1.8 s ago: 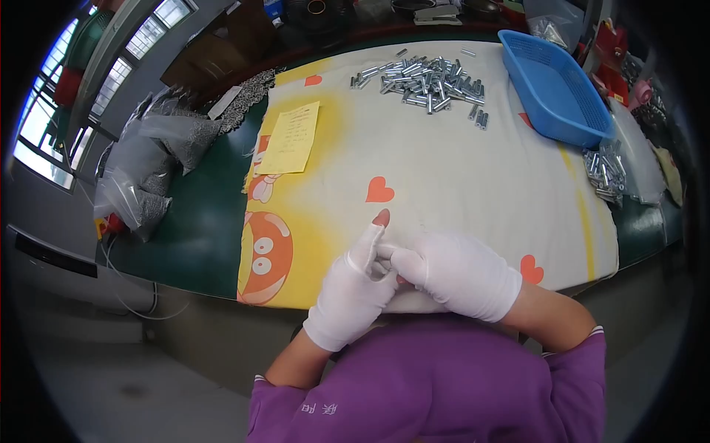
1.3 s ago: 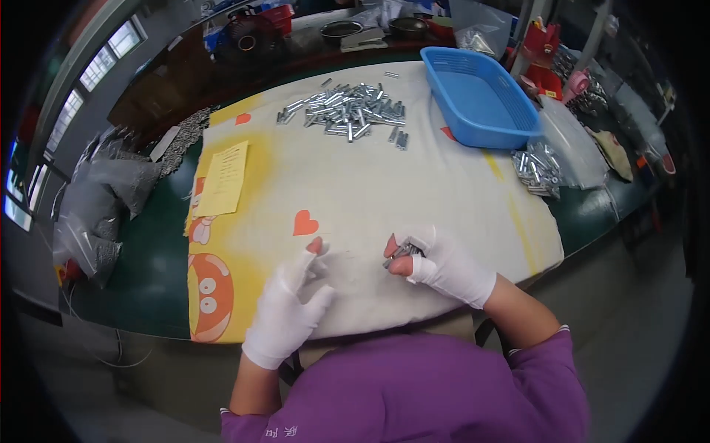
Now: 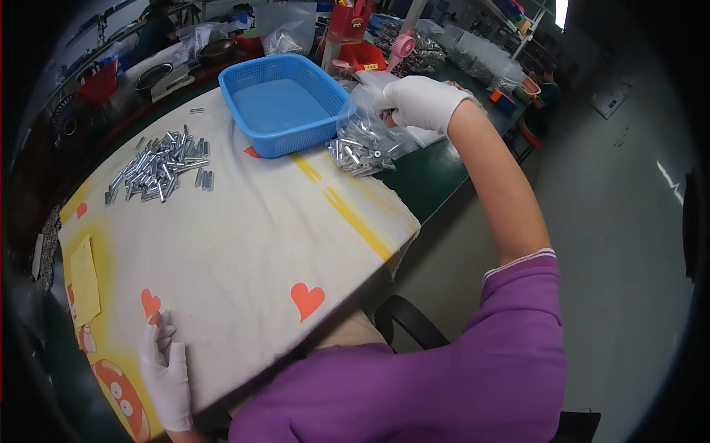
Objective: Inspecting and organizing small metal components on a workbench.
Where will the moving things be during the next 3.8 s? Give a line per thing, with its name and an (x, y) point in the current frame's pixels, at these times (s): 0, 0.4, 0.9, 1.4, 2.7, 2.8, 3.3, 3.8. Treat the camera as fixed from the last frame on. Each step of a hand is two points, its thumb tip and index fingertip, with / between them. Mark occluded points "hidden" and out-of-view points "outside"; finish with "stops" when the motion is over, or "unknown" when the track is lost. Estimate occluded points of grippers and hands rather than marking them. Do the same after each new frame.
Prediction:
batch of silver metal cylinders: hidden hidden hidden hidden (145, 191) (142, 208) (159, 259) (162, 263)
left hand: (176, 347)/(155, 315) (177, 346)/(156, 315) (172, 341)/(153, 312) (174, 339)/(156, 313) (156, 274)/(145, 253) (155, 275)/(140, 250) (189, 295)/(162, 252) (171, 283)/(158, 274)
right hand: (395, 120)/(387, 116) (363, 121)/(357, 113) (378, 126)/(383, 123) (377, 91)/(385, 88) (162, 204)/(160, 186) (162, 217)/(159, 203) (206, 246)/(174, 220) (197, 240)/(193, 222)

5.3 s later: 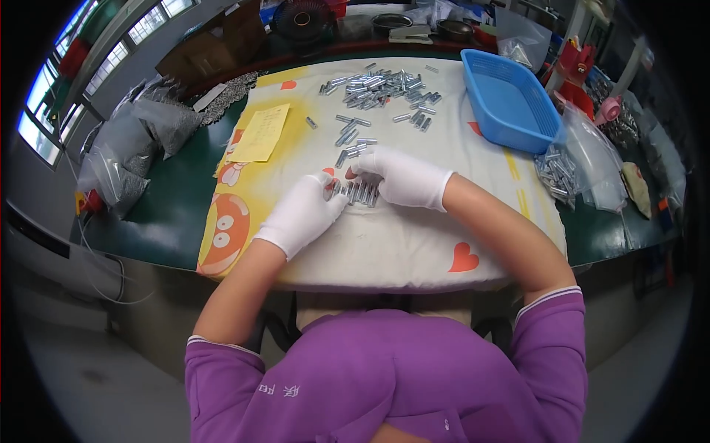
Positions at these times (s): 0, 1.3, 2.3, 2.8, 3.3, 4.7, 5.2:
batch of silver metal cylinders: (355, 192) (367, 217) (367, 217) (367, 217) (367, 217) (334, 226) (337, 219)
handful of silver metal cylinders: (351, 126) (351, 126) (352, 129) (339, 147) (345, 153) (305, 218) hidden
left hand: (342, 200)/(327, 193) (302, 189)/(295, 189) (324, 180)/(319, 162) (311, 133)/(328, 125) (307, 159)/(316, 147) (310, 243)/(305, 207) (306, 242)/(300, 208)
right hand: (378, 187)/(349, 179) (349, 191)/(321, 182) (364, 149)/(369, 123) (355, 153)/(332, 140) (365, 156)/(350, 147) (334, 220)/(320, 219) (311, 172)/(293, 185)

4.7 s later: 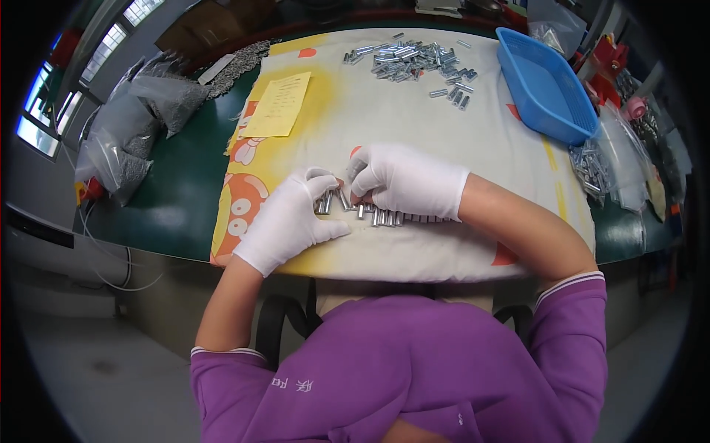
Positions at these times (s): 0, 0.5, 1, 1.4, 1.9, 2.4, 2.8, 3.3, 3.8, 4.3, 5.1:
batch of silver metal cylinders: (383, 216) (386, 210) (402, 212) (396, 211) (395, 215) (389, 214) (380, 218) (374, 221) (379, 224) (375, 225) (386, 222)
left hand: (342, 228)/(336, 187) (336, 226)/(330, 188) (343, 236)/(339, 197) (339, 239)/(342, 193) (311, 199)/(295, 164) (304, 195)/(295, 164) (306, 199)/(298, 172) (312, 204)/(303, 174) (313, 210)/(305, 177) (315, 210)/(308, 176) (301, 197)/(295, 171)
right hand: (369, 203)/(354, 202) (350, 150)/(322, 162) (387, 120)/(346, 151) (471, 211)/(461, 169) (472, 237)/(464, 214) (458, 247)/(459, 219) (437, 258)/(445, 228) (416, 255)/(421, 226) (414, 255)/(412, 216) (391, 254)/(395, 224) (362, 264)/(344, 216)

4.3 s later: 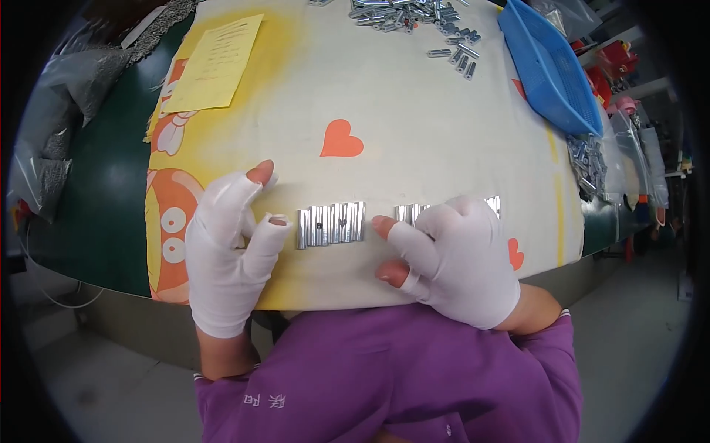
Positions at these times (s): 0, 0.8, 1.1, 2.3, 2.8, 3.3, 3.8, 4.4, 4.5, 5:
batch of silver metal cylinders: (355, 223) (371, 218) (364, 219) (401, 208) (401, 208) (407, 209) (443, 219) (452, 212) (449, 214) (378, 226)
handful of silver metal cylinders: (464, 64) (464, 64) (464, 64) (463, 91) (501, 210) (497, 214) hidden hidden hidden hidden
handful of silver metal cylinders: hidden hidden hidden hidden hidden hidden (504, 211) (488, 212) (485, 213) (477, 210)
left hand: (277, 219)/(264, 172) (255, 201)/(243, 164) (241, 196)/(238, 163) (223, 170)/(220, 154) (233, 180)/(227, 152) (455, 282)/(487, 239) (502, 305)/(528, 246) (438, 271)/(475, 217) (446, 241)/(463, 198) (470, 222)/(474, 195)
right hand: (386, 271)/(389, 230) (349, 285)/(321, 226) (364, 266)/(353, 224) (476, 99)/(459, 91) (506, 214)/(494, 194) (508, 233)/(521, 190) (540, 219)/(543, 197) (506, 237)/(506, 210) (501, 235)/(500, 204) (488, 229)/(493, 199)

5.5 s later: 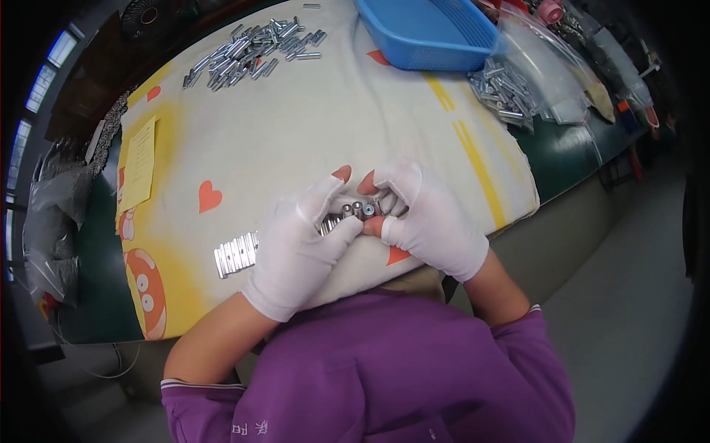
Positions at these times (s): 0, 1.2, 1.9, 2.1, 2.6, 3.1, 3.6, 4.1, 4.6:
handful of silver metal cylinders: (362, 209) hidden (516, 148) (540, 127) (544, 38) (549, 46) hidden hidden hidden
left hand: (351, 223)/(343, 185) (339, 228)/(325, 157) (334, 224)/(331, 162) (335, 225)/(329, 164) (338, 220)/(334, 169) (343, 222)/(338, 178) (345, 221)/(343, 175) (343, 221)/(341, 174) (299, 212)/(291, 172)
right hand: (369, 227)/(370, 194) (386, 208)/(400, 201) (527, 127)/(513, 129) (563, 99)/(544, 103) (540, 39)/(535, 28) (560, 55)/(549, 48) (557, 58)/(545, 56) (538, 70)/(529, 64) (453, 131)/(441, 113)

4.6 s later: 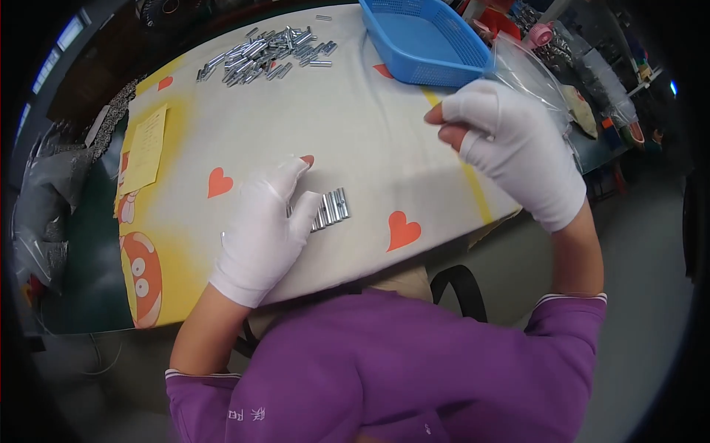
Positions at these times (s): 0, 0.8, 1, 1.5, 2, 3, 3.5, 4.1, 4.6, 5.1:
batch of silver metal cylinders: (316, 214) (292, 234) (295, 228) stops
handful of silver metal cylinders: (335, 206) (335, 220) (332, 221) (305, 221) (317, 231) (484, 162) (506, 155) (534, 79) (517, 78) hidden
left hand: (310, 202)/(304, 165) (315, 235)/(304, 207) (317, 237)/(307, 201) (321, 243)/(298, 174) (327, 244)/(302, 182) (304, 238)/(289, 173) (304, 237)/(290, 170) (303, 235)/(293, 174) (303, 234)/(294, 171) (304, 234)/(297, 169)
right hand: (455, 135)/(445, 120) (338, 233)/(334, 206) (336, 236)/(334, 211) (321, 254)/(317, 228) (315, 256)/(313, 225) (509, 145)/(485, 148) (534, 141)/(520, 140) (536, 85)/(533, 72) (523, 92)/(516, 83) (521, 84)/(532, 86)

